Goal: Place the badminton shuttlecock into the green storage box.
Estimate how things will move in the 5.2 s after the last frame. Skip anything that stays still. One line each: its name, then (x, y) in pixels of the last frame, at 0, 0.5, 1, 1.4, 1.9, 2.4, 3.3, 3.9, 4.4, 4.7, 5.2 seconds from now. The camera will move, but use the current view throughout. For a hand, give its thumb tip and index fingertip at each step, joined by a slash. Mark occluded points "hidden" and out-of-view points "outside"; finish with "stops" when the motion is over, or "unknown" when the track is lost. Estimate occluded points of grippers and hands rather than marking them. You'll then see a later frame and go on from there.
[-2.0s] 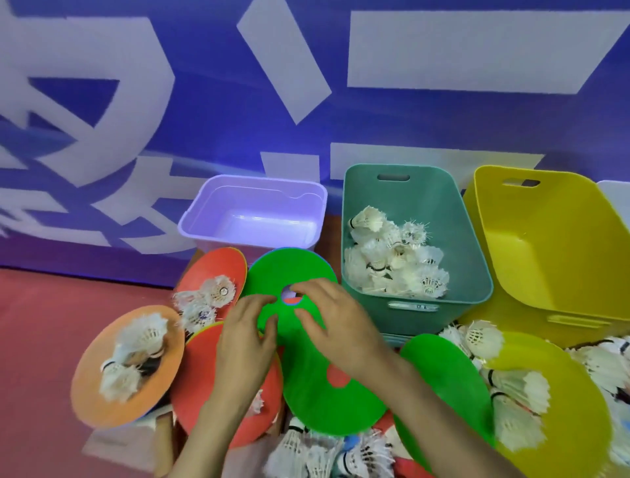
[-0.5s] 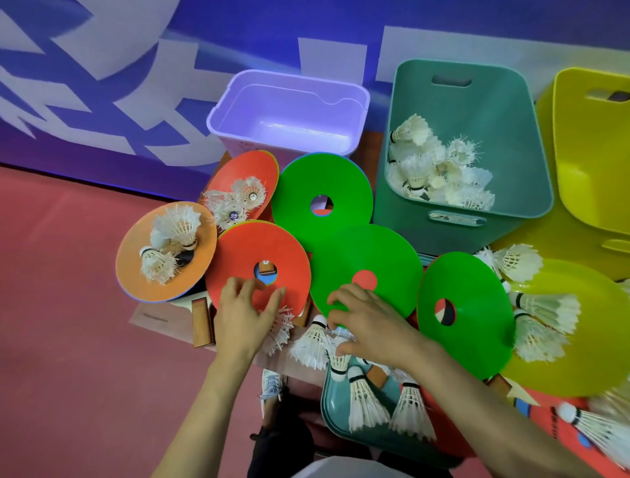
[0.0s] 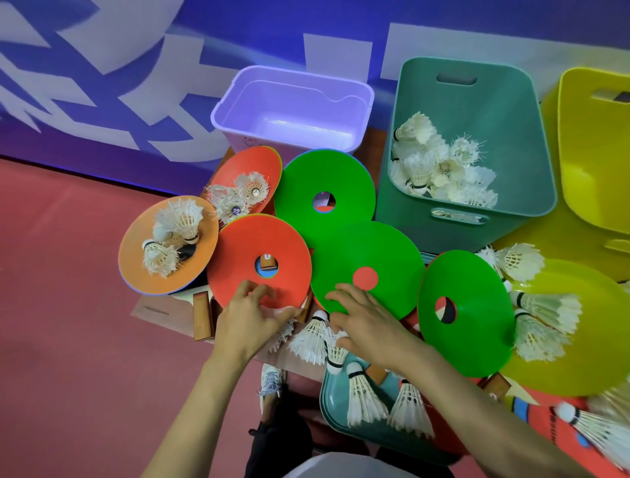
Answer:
white feather shuttlecock: (283, 333) (294, 312) (361, 235) (442, 159) (445, 172) (452, 164) hidden hidden hidden hidden hidden
white feather shuttlecock: (336, 351) (334, 346) (379, 267) (492, 153) (492, 145) hidden hidden hidden hidden hidden hidden
white feather shuttlecock: (311, 339) (311, 339) (311, 339) (311, 339) (311, 339) (311, 339) (311, 339) (312, 342) (342, 292) (387, 220) (431, 155)
white feather shuttlecock: (382, 349) (382, 349) (382, 349) (382, 349) (382, 349) (382, 349) (382, 349) (367, 358) (405, 301) (464, 210) (487, 129)
left hand: (303, 309)/(280, 300) (271, 295)/(271, 299) (340, 221)/(340, 210) (418, 153)/(423, 122) (437, 157)/(438, 132) (430, 157)/(436, 146) (338, 358)/(332, 319) (299, 353)/(321, 333) (337, 286)/(346, 274) (386, 208)/(398, 193) (427, 128)/(440, 114)
right hand: (337, 335)/(336, 323) (341, 345)/(343, 339) (407, 274)/(411, 274) (527, 162)/(530, 168) (514, 130)/(519, 123) (479, 162)/(485, 136) (374, 363)/(375, 327) (383, 361)/(379, 342) (433, 302)/(431, 292) (504, 204)/(510, 190) (513, 114)/(516, 103)

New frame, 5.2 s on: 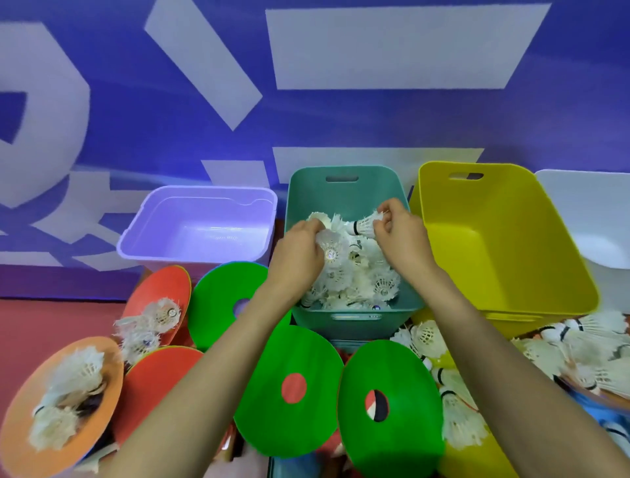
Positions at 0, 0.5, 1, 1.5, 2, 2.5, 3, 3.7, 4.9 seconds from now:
white feather shuttlecock: (331, 250) (345, 205) (350, 211) stops
white feather shuttlecock: (163, 314) (163, 314) (163, 314) (163, 314) (163, 314) (160, 304) (170, 301) (173, 296) (384, 261)
pair of frayed white shuttlecocks: (137, 337) (137, 337) (137, 337) (137, 337) (147, 334) (154, 329) (156, 327) (147, 309) (329, 269)
left hand: (309, 242)/(319, 226) (351, 202)/(330, 181) (297, 258)/(302, 244) (158, 344)/(160, 328) (139, 346)/(135, 324) (130, 334)/(145, 314) (133, 338)/(150, 315) (132, 317)/(142, 297) (317, 260)/(328, 233)
right hand: (378, 219)/(379, 208) (371, 228)/(372, 216) (323, 243)/(321, 226) (189, 327)/(185, 305) (168, 304)/(159, 290) (169, 287)/(168, 276) (181, 286)/(180, 277) (182, 280)/(182, 273) (406, 242)/(402, 240)

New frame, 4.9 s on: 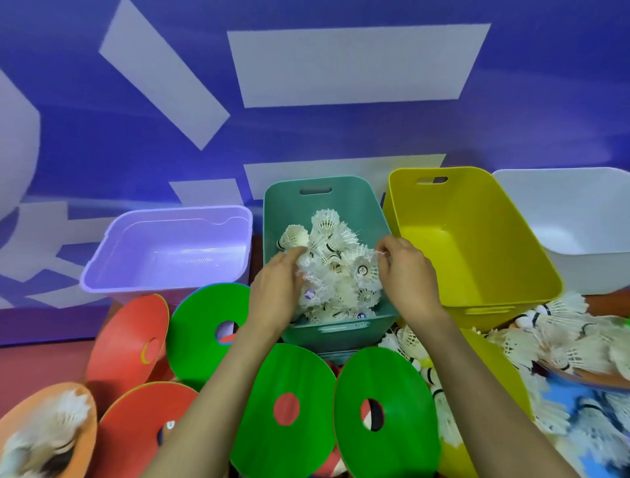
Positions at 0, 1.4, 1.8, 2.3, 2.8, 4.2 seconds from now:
white feather shuttlecock: (365, 270) (366, 288) hidden hidden hidden hidden
white feather shuttlecock: (20, 448) (20, 448) (20, 448) (20, 448) (20, 448) (231, 299)
white feather shuttlecock: (61, 418) (61, 418) (61, 418) (61, 418) (61, 418) (302, 283)
left hand: (299, 275)/(308, 248) (306, 244)/(300, 230) (311, 272)/(308, 258) (199, 355)/(197, 335) (35, 463)/(26, 436) (225, 318)/(216, 297)
right hand: (385, 250)/(380, 248) (335, 217)/(336, 206) (341, 261)/(334, 244) (215, 348)/(208, 322) (82, 434)/(80, 397) (306, 296)/(306, 293)

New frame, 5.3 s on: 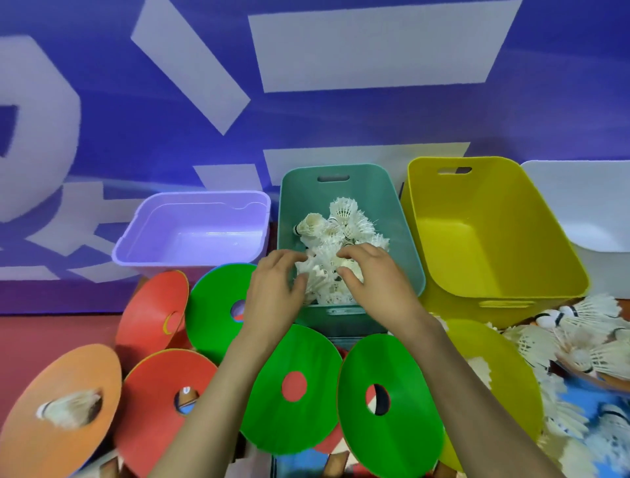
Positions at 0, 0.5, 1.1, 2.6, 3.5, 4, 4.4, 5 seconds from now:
white feather shuttlecock: (69, 410) (69, 410) (66, 415) (339, 236) hidden hidden hidden hidden
white feather shuttlecock: (456, 410) (456, 410) (456, 410) (456, 410) (456, 410) (456, 410) (460, 414) (433, 393)
white feather shuttlecock: (478, 372) (478, 372) (478, 372) (478, 372) (478, 372) (478, 372) (456, 365) (473, 348)
left hand: (303, 272)/(305, 256) (134, 374)/(133, 353) (40, 445)/(56, 403) (320, 251)/(314, 219) (359, 426)/(365, 401) outside/(392, 456) (455, 438)/(445, 395) (421, 382)/(422, 375)
right hand: (339, 264)/(336, 250) (163, 359)/(160, 335) (63, 423)/(72, 393) (348, 244)/(352, 206) (412, 417)/(404, 387) (454, 441)/(458, 403) (488, 404)/(479, 366) (488, 366)/(485, 352)

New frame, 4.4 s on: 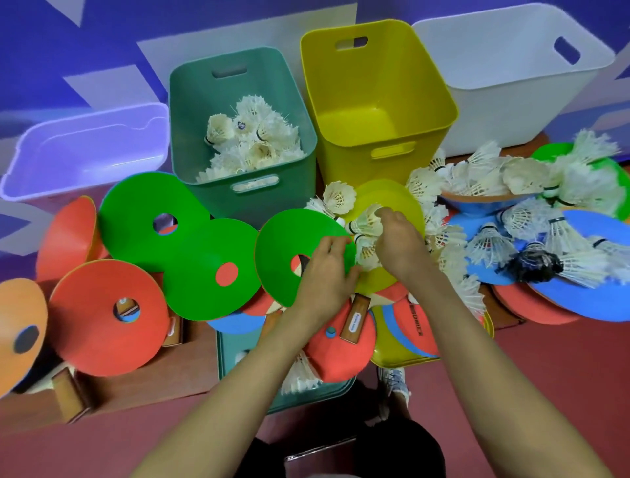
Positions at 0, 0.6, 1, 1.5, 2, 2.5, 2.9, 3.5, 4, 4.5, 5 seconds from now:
white feather shuttlecock: (366, 252) (337, 234) (256, 171) (251, 146) (236, 137) (220, 140) hidden hidden hidden hidden hidden
white feather shuttlecock: (367, 222) (372, 196) (313, 141) (285, 106) (236, 101) (226, 102) stops
white feather shuttlecock: (260, 380) (260, 380) (260, 380) (260, 380) (260, 380) (260, 380) (260, 380) (263, 371) (226, 313) (211, 169) (213, 111)
white feather shuttlecock: (300, 375) (300, 375) (300, 375) (300, 375) (300, 375) (300, 375) (300, 375) (297, 368) (271, 317) (256, 152) (260, 116)
left hand: (358, 265)/(350, 237) (322, 226)/(323, 221) (237, 164)/(240, 156) (237, 134)/(227, 116) (224, 133)/(223, 123) (208, 194)/(210, 180) (240, 342)/(234, 321) (252, 376)/(251, 361) (193, 305)/(199, 301) (168, 165)/(179, 157) (170, 95)/(184, 87)
right hand: (386, 237)/(379, 212) (374, 197)/(374, 190) (315, 139)/(316, 143) (284, 93)/(284, 93) (246, 100)/(240, 73) (239, 163)/(231, 148) (240, 332)/(238, 316) (299, 363)/(287, 357) (257, 298)/(253, 298) (257, 118)/(251, 116) (261, 75)/(257, 78)

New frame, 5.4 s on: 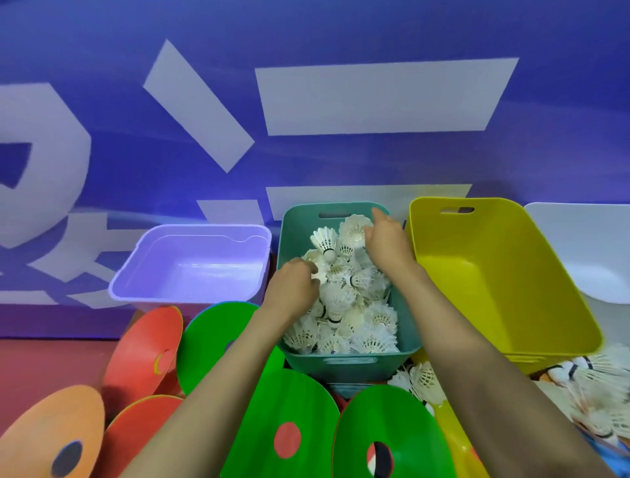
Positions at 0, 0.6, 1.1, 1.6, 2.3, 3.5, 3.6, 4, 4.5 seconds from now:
white feather shuttlecock: (401, 380) (401, 380) hidden hidden (420, 392) (341, 336) (327, 312) (330, 306) (341, 301)
white feather shuttlecock: (426, 381) (426, 381) (426, 381) (431, 384) (439, 384) (415, 315) (398, 298) (370, 287) (366, 324)
left hand: (314, 277)/(314, 267) (381, 310)/(388, 297) (424, 398)/(428, 376) (412, 400)/(415, 383) (414, 398)/(424, 384) (336, 338)/(344, 333) (324, 314)/(330, 311) (317, 310)/(323, 307) (334, 310)/(337, 296)
right hand: (372, 224)/(374, 214) (432, 308)/(433, 279) (466, 413)/(458, 385) (441, 399)/(438, 381) (459, 395)/(450, 373) (442, 335)/(434, 312) (420, 314)/(414, 293) (390, 292)/(388, 283) (379, 311)/(373, 294)

